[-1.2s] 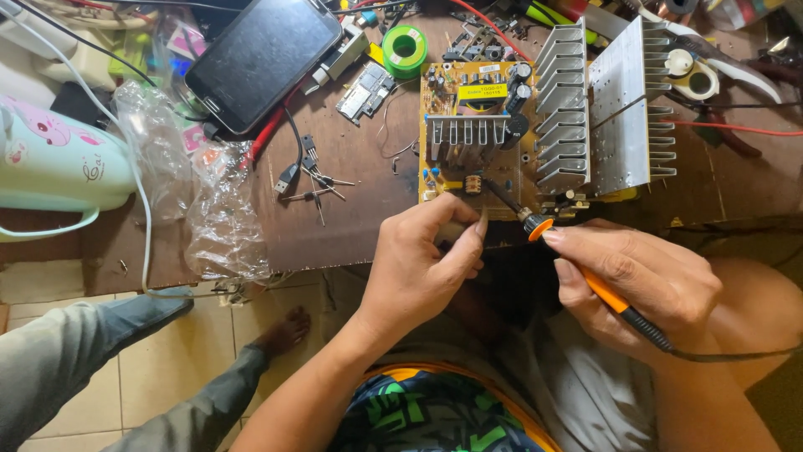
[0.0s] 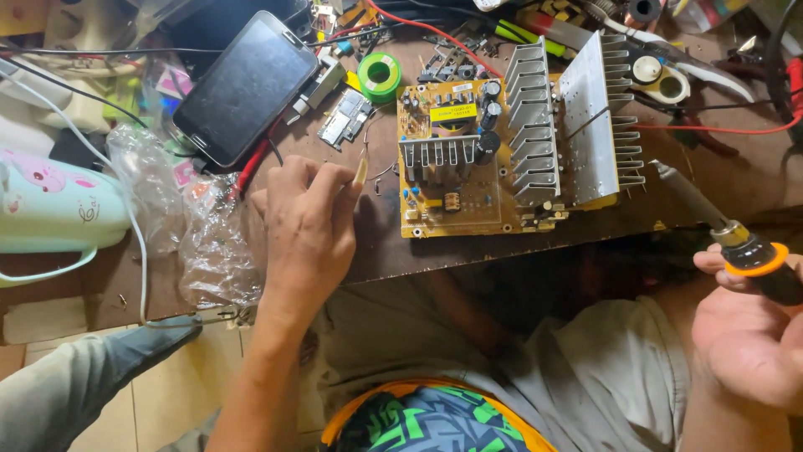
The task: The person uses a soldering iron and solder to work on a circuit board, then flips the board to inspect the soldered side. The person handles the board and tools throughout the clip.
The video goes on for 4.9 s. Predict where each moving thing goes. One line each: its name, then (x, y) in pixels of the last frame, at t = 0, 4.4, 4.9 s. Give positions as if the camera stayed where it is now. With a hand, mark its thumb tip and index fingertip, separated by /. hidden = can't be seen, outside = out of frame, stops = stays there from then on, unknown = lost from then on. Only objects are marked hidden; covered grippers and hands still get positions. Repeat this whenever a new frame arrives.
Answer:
green and tan circuit board with heatsinks: (517, 144) (447, 69) (455, 73)
left hand: (353, 183)/(349, 186) (417, 181)/(394, 126) (427, 178)/(415, 119)

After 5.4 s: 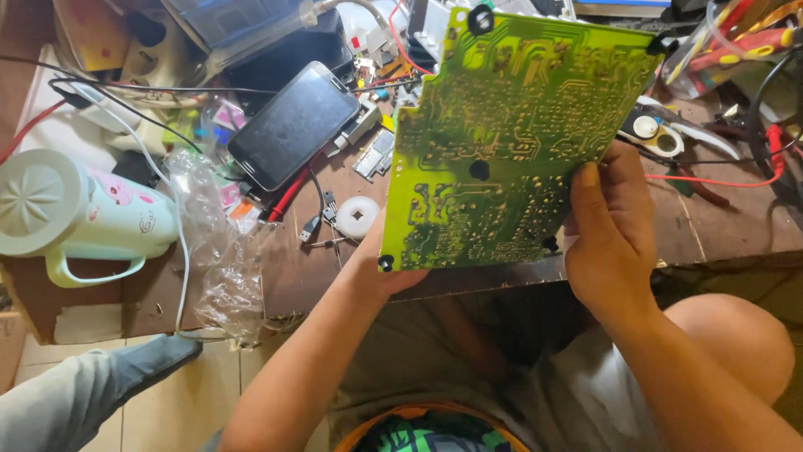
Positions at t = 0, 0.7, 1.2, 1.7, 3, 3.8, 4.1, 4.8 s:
green and tan circuit board with heatsinks: (512, 141) (669, 158) (588, 176) (535, 183) (530, 183) (529, 188) (528, 187) (522, 190)
left hand: (465, 216)/(475, 165) (398, 171)/(450, 147) (459, 215)/(471, 166) (454, 205)/(462, 167) (446, 198)/(454, 206) (442, 196)/(456, 198) (441, 196)/(448, 211) (430, 193)/(442, 207)
right hand: (589, 166)/(577, 156) (740, 149)/(694, 134) (652, 169)/(647, 179) (612, 170)/(599, 162) (686, 181)/(671, 173) (630, 199)/(623, 187) (620, 185)/(616, 167) (625, 184)/(625, 169)

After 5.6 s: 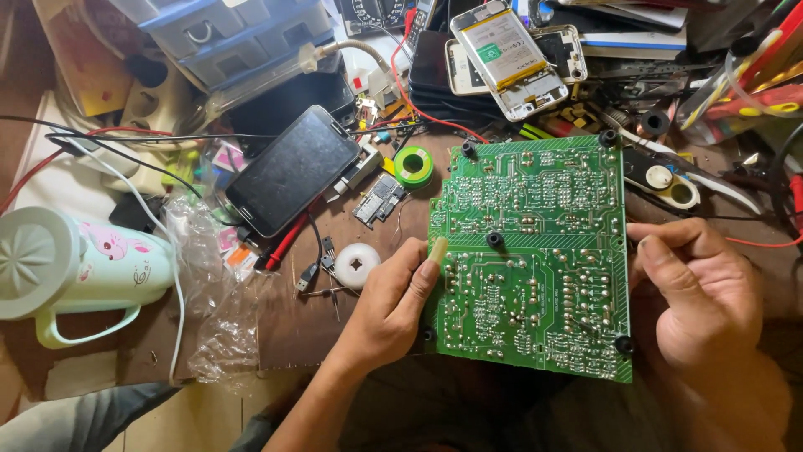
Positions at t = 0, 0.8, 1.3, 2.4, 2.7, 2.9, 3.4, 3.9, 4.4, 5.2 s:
left hand: (434, 262)/(423, 287) (440, 271)/(459, 268) (441, 272)/(445, 279) (430, 275)/(435, 281) (434, 279)/(436, 284) (443, 288)/(438, 293) (441, 281)/(433, 288) (434, 273)/(442, 285) (430, 270)/(432, 294) (434, 278)/(442, 290)
right hand: (651, 246)/(637, 236) (636, 227)/(634, 233) (631, 242)/(626, 226) (695, 325)/(652, 235) (706, 325)/(646, 229) (711, 309)/(651, 223) (698, 296)/(643, 218) (675, 270)/(633, 218) (666, 267)/(630, 218) (658, 261)/(621, 218)

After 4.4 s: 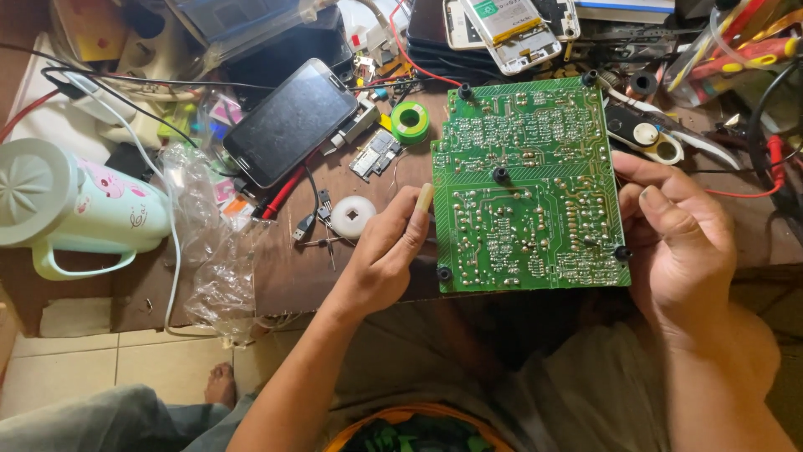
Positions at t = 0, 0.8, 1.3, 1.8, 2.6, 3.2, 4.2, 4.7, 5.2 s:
green and tan circuit board with heatsinks: (531, 183) (533, 186) (533, 189) (532, 187) (532, 189) (533, 187) (575, 188) (563, 174) (563, 184)
left hand: (427, 204)/(427, 231) (430, 211)/(438, 227) (431, 211)/(441, 227) (423, 198)/(434, 205) (412, 190)/(417, 181) (439, 113)/(456, 93) (446, 153)/(436, 108) (434, 162)/(416, 132) (436, 150)/(409, 138)
right hand: (649, 198)/(617, 161) (642, 195)/(609, 162) (636, 187)/(609, 162) (639, 183)/(625, 156) (650, 259)/(639, 230) (601, 289)/(608, 237) (719, 231)/(716, 188) (709, 171)/(688, 139) (717, 156)/(656, 160)

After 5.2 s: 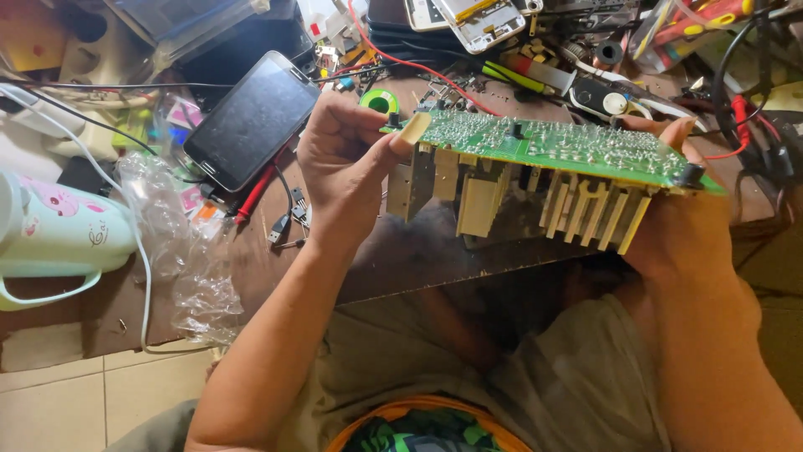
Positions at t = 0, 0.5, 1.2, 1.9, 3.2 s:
green and tan circuit board with heatsinks: (540, 161) (541, 162) (583, 137) (579, 151) (545, 162)
left hand: (407, 135)/(378, 126) (410, 154)/(382, 126) (445, 176)/(420, 141) (420, 139)/(445, 90) (414, 128)/(425, 117)
right hand: (689, 119)/(629, 129) (681, 126)/(633, 111) (730, 137)/(736, 83) (743, 141)/(745, 82) (689, 134)/(683, 82)

